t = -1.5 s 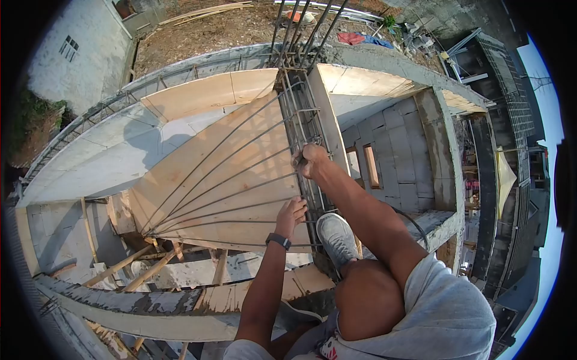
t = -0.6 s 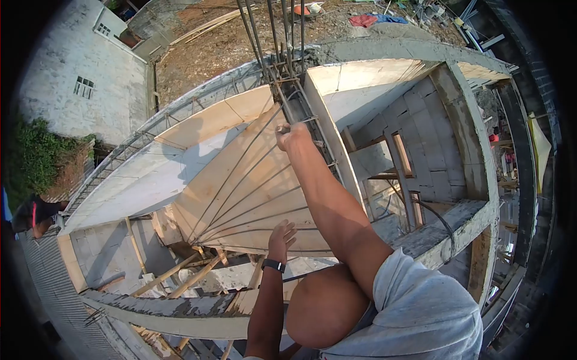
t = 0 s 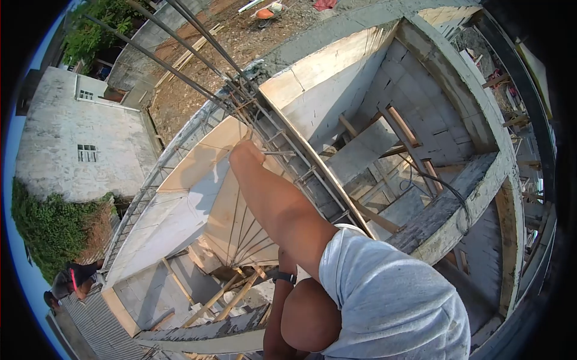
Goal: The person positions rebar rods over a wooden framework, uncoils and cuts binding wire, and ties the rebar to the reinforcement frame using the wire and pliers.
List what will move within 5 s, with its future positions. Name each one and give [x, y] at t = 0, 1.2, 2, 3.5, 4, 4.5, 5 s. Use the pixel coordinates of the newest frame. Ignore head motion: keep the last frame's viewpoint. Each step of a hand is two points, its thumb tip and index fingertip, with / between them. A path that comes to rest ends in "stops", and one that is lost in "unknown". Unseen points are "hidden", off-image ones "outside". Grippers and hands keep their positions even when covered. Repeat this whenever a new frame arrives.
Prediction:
left hand: [290, 241]/[293, 235] [258, 242]/[265, 237] [291, 224]/[296, 219] [280, 227]/[287, 220] [307, 217]/[313, 212] [306, 217]/[311, 210] [301, 217]/[309, 212]
right hand: [251, 150]/[254, 156] [301, 165]/[307, 161] [288, 172]/[290, 178] [303, 185]/[302, 188] [288, 168]/[288, 172] [283, 193]/[291, 198] [288, 181]/[284, 193]

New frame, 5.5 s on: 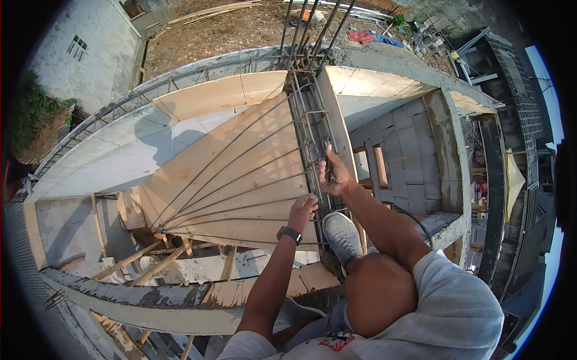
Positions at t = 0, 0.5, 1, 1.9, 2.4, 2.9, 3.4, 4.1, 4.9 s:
metal pliers: [328, 166] [328, 164] [315, 206] [377, 209] [366, 227] [375, 194] [371, 180] hidden hidden
left hand: [312, 195]/[313, 195] [308, 193]/[312, 193] [298, 182]/[310, 183] [309, 128]/[301, 123] [336, 217]/[321, 204] [341, 189]/[335, 185] [347, 188]/[334, 189] [347, 204]/[334, 190] [360, 205]/[349, 189]
right hand: [325, 150]/[323, 158] [331, 158]/[320, 161] [318, 200]/[317, 210] [363, 193]/[344, 187] [340, 232]/[334, 235] [346, 198]/[344, 192] [339, 204]/[350, 181] [433, 228]/[435, 224] [439, 255]/[438, 256]

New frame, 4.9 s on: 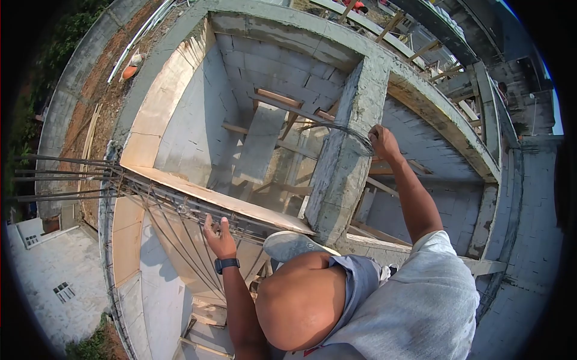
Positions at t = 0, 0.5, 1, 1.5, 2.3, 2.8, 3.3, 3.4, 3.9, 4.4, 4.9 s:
thin strand of binding wire: [359, 136] [359, 137] [362, 140] [372, 147] [365, 150] [345, 162] [182, 134] [150, 156] [126, 232] [108, 331] [107, 312]
left hand: [223, 220]/[209, 216] [225, 218]/[211, 214] [225, 211]/[212, 206] [326, 210]/[315, 193] [355, 199]/[344, 179] [322, 169]/[333, 172] [139, 212]/[153, 210] [117, 234]/[128, 229] [108, 307]/[116, 297] [108, 355]/[120, 354] [109, 318]/[109, 310]
right hand: [371, 136]/[373, 136] [372, 136]/[375, 137] [378, 135]/[384, 136] [394, 147]/[398, 148] [361, 138]/[363, 137] [357, 163]/[355, 153] [351, 162]/[346, 152] [335, 161]/[330, 149] [212, 164]/[211, 167] [49, 298]/[51, 281] [58, 320]/[64, 287]

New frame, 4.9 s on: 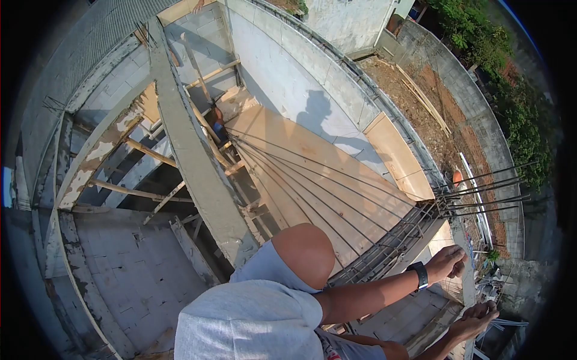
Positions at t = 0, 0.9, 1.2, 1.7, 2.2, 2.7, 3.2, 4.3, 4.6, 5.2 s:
thin strand of binding wire: [471, 286] [475, 259] [471, 259] [472, 254] [460, 246] [474, 268] [466, 272] [460, 271] stops
left hand: [464, 247]/[465, 260] [452, 217]/[459, 231] [462, 234]/[467, 233] [467, 236]/[471, 228] [462, 208]/[464, 203] [463, 271]/[465, 271] [459, 279]/[462, 277] [451, 272]/[450, 272] stops
right hand: [498, 311]/[492, 297] [493, 306]/[496, 296] [476, 286]/[473, 278] [467, 281]/[467, 274] [453, 286]/[455, 274] [485, 271]/[488, 263] [475, 276]/[479, 269] [474, 270]/[472, 269] [476, 272]/[469, 274] [471, 271]/[465, 273]

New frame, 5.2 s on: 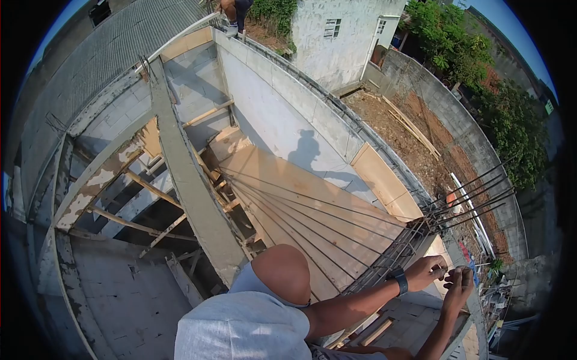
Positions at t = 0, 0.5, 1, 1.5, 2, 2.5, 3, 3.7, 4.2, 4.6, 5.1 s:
right hand: [461, 268]/[455, 271] [461, 268]/[460, 261] [458, 268]/[460, 258] [458, 268]/[456, 261] stops

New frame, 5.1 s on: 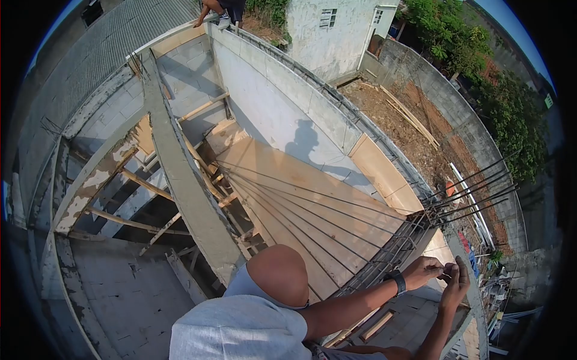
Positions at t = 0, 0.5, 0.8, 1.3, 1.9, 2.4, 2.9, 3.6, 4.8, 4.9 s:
right hand: [458, 264]/[457, 256] [457, 264]/[456, 256] [458, 264]/[460, 254] [457, 264]/[458, 255] [456, 262]/[454, 257] [454, 263]/[450, 259] [458, 263]/[453, 259] [461, 269]/[480, 255] [465, 269]/[468, 258] [465, 268]/[465, 258]

